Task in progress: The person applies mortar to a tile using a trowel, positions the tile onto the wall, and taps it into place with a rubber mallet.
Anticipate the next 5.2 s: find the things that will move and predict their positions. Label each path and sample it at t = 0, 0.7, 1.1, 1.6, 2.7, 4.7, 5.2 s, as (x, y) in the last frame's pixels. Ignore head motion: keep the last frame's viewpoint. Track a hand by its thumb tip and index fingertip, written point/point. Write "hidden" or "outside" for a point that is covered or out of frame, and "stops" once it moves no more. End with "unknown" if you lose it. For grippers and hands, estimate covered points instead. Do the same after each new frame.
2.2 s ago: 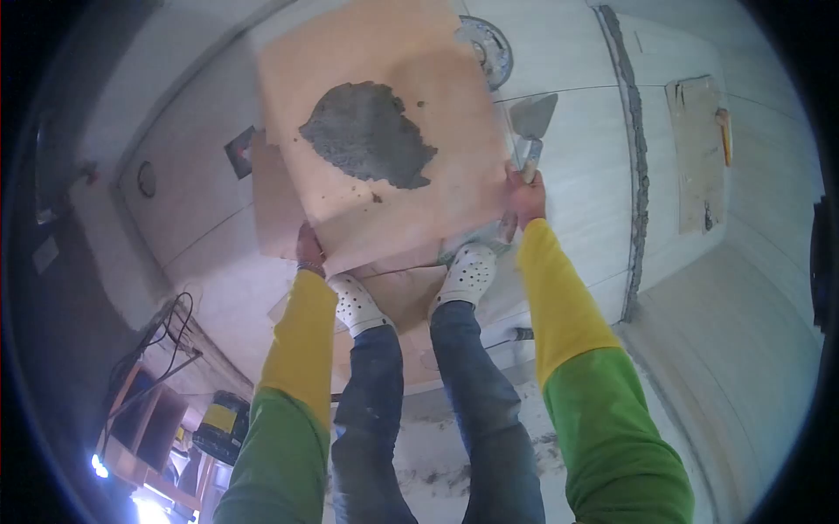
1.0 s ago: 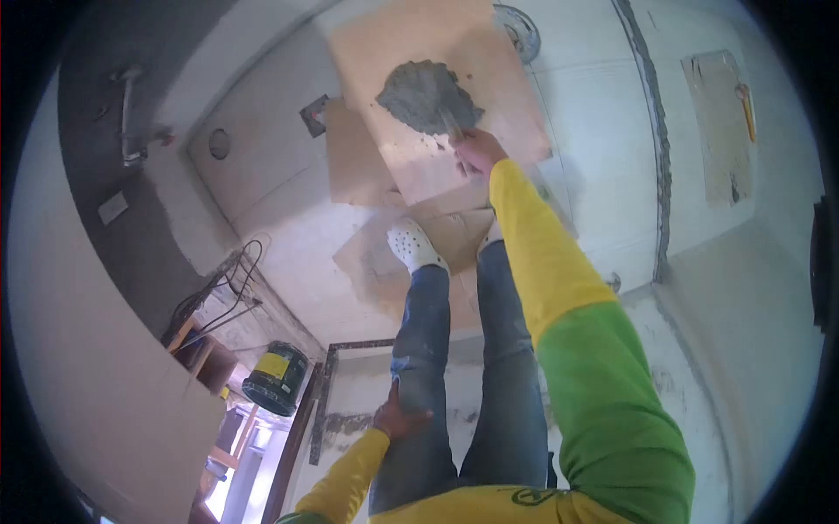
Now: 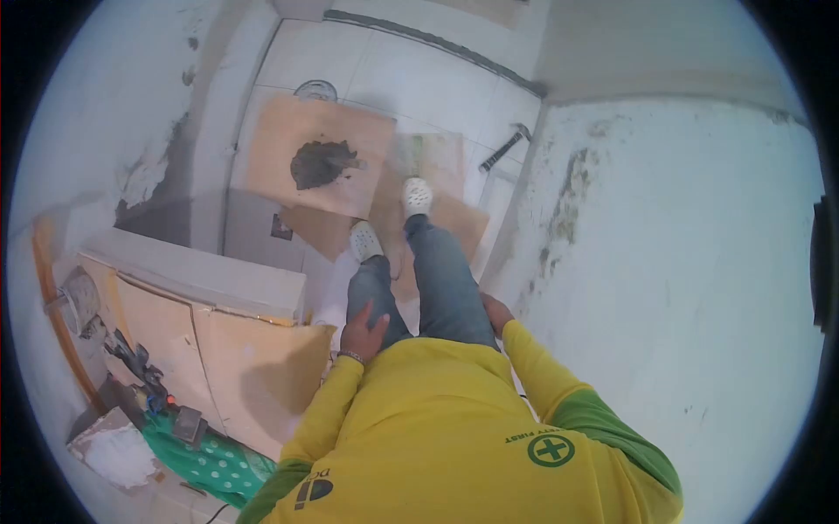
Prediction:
left hand: (387, 315)/(369, 299) (380, 314)/(365, 295) (378, 312)/(355, 300) (427, 281)/(392, 281) (427, 288)/(399, 301) (397, 348)/(410, 332) (437, 354)/(438, 347)
right hand: (477, 285)/(472, 290) (487, 318)/(486, 333) (485, 256)/(483, 268) (486, 179)/(496, 182) (501, 164)/(513, 165) (178, 494)/(149, 479) (517, 164)/(515, 157)

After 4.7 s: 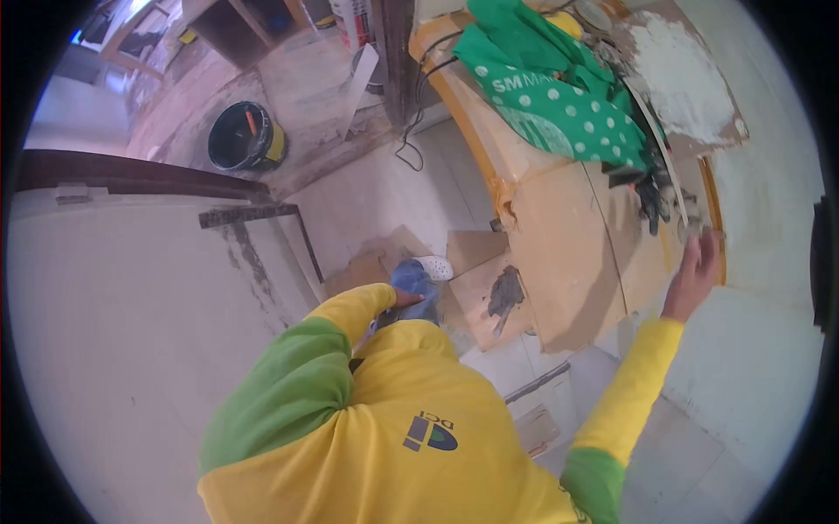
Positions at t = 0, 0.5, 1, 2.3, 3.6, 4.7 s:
long narrow white tile strip: (357, 89) (357, 89) (357, 89) (362, 33) (412, 222) (472, 463)
left hand: (425, 294)/(405, 293) (411, 335)/(395, 322) (369, 253)/(357, 254) (363, 65)/(379, 55) (424, 259)/(424, 241) outside
right hand: (694, 239)/(706, 232) (450, 435)/(447, 431) (452, 393)/(450, 392) (397, 371)/(402, 376) (403, 349)/(399, 351) (456, 477)/(462, 464)

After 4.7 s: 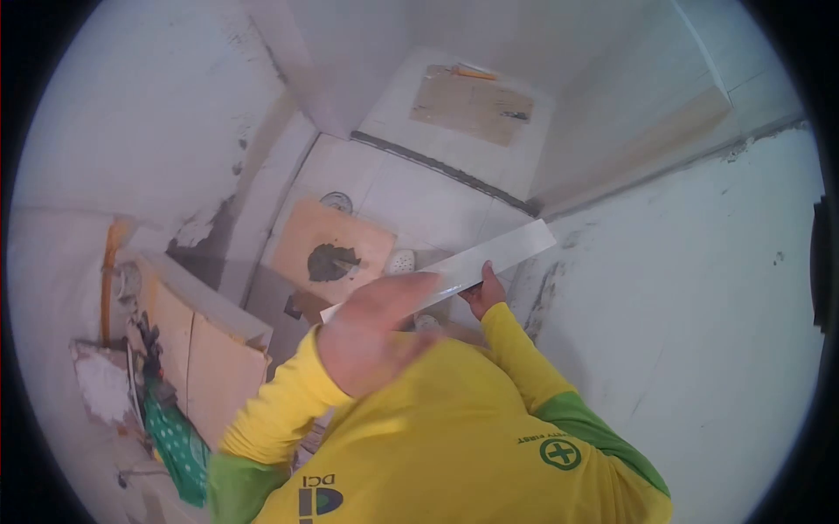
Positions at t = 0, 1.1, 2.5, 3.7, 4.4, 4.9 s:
pointed trowel with wooden handle: (351, 266) (351, 266) (351, 266) (349, 259) (338, 243) (345, 249)
long narrow white tile strip: (446, 275) (462, 200) (373, 196) (320, 287) (336, 294) (334, 290)
left hand: (425, 333)/(429, 284) (531, 28)/outside (373, 236)/(356, 221) (296, 300)/(298, 283) (314, 303)/(310, 294) (318, 299)/(314, 297)
right hand: (487, 259)/(469, 260) (505, 188)/(488, 191) (370, 194)/(370, 211) (341, 263)/(346, 264) (343, 238)/(338, 237) (342, 249)/(348, 249)

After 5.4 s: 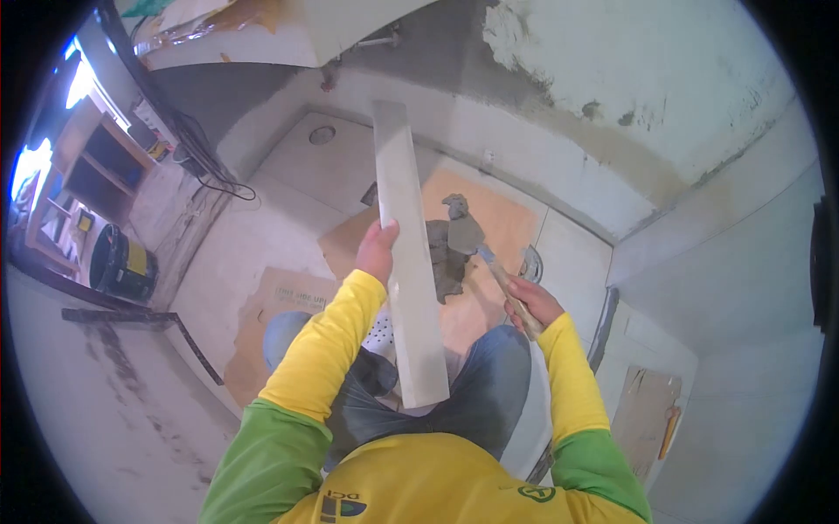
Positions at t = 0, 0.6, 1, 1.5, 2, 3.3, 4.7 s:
pointed trowel with wooden handle: (489, 258) (512, 246) (495, 262) (504, 279) (515, 269) (534, 262) (576, 285)
long narrow white tile strip: (409, 252) (420, 252) (444, 239) (456, 239) (462, 251) (466, 263) (471, 261)
left hand: (393, 218)/(399, 216) (407, 232)/(415, 228) (421, 221)/(434, 221) (430, 217)/(448, 215) (437, 219)/(458, 218) (440, 212)/(460, 215) (441, 221)/(468, 224)
right hand: (512, 283)/(498, 281) (536, 288)/(523, 274) (510, 324)/(514, 292) (510, 339)/(522, 297) (529, 335)/(537, 296) (540, 321)/(553, 289) (623, 324)/(621, 287)

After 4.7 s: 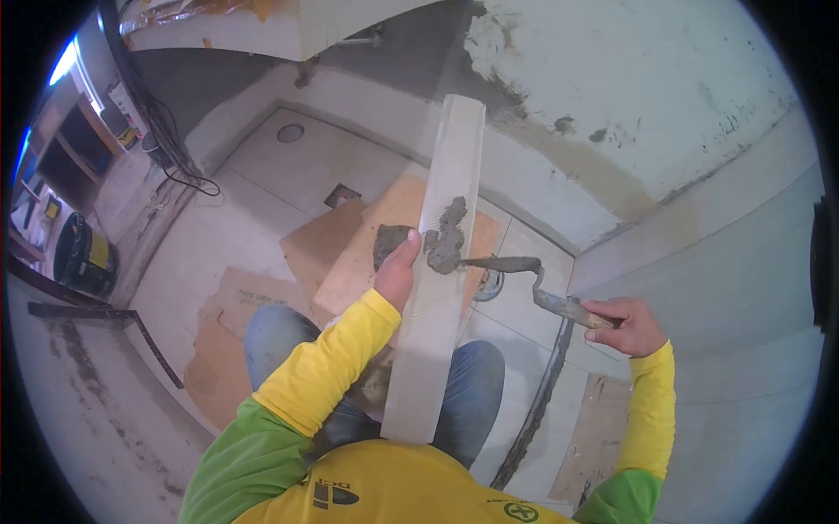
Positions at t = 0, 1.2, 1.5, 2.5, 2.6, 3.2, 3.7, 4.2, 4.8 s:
pointed trowel with wooden handle: (544, 295) (488, 263) (449, 264) (469, 239) (468, 235) (459, 233) (464, 262) (437, 284) (462, 254)
long narrow white tile strip: (439, 269) (383, 264) (370, 269) (389, 277) (397, 278) (416, 287) (390, 264) (369, 261) (382, 267)
left hand: (411, 227)/(438, 232) (359, 210)/(360, 214) (342, 217)/(345, 220) (356, 230)/(373, 235) (367, 232)/(384, 236) (392, 233)/(416, 236) (370, 217)/(371, 219) (343, 209)/(346, 213) (355, 220)/(357, 224)
right hand: (591, 333)/(589, 297) (515, 284)/(517, 267) (463, 274)/(467, 271) (482, 286)/(483, 266) (478, 284)/(485, 260) (467, 275)/(476, 252) (482, 292)/(483, 274) (453, 292)/(453, 291) (483, 286)/(475, 276)

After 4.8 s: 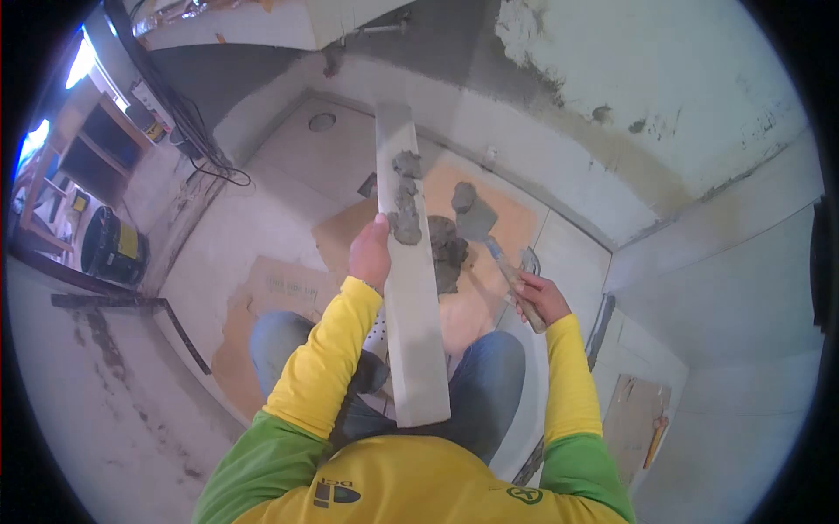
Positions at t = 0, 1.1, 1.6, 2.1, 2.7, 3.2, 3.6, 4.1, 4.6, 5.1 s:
pointed trowel with wooden handle: (496, 249) (551, 203) (565, 208) (571, 241) (547, 206) (555, 180) (551, 205) (519, 251) (478, 264) (469, 272)
long narrow white tile strip: (410, 262) (450, 265) (450, 260) (449, 261) (457, 273) (451, 268) (449, 265) (405, 266) stops
left hand: (383, 214)/(386, 217) (427, 230)/(436, 232) (429, 231)/(441, 232) (428, 228)/(440, 230) (435, 234)/(450, 235) (438, 233)/(444, 234) (436, 232)/(443, 232) (382, 210)/(384, 215) (366, 208)/(371, 210) (374, 216)/(375, 220)
right hand: (516, 284)/(509, 273) (559, 256)/(569, 229) (605, 248)/(601, 228) (594, 293)/(591, 268) (557, 255)/(567, 231) (597, 228)/(595, 199) (604, 249)/(600, 220) (539, 280)/(540, 258) (494, 278)/(493, 270) (487, 289)/(483, 287)

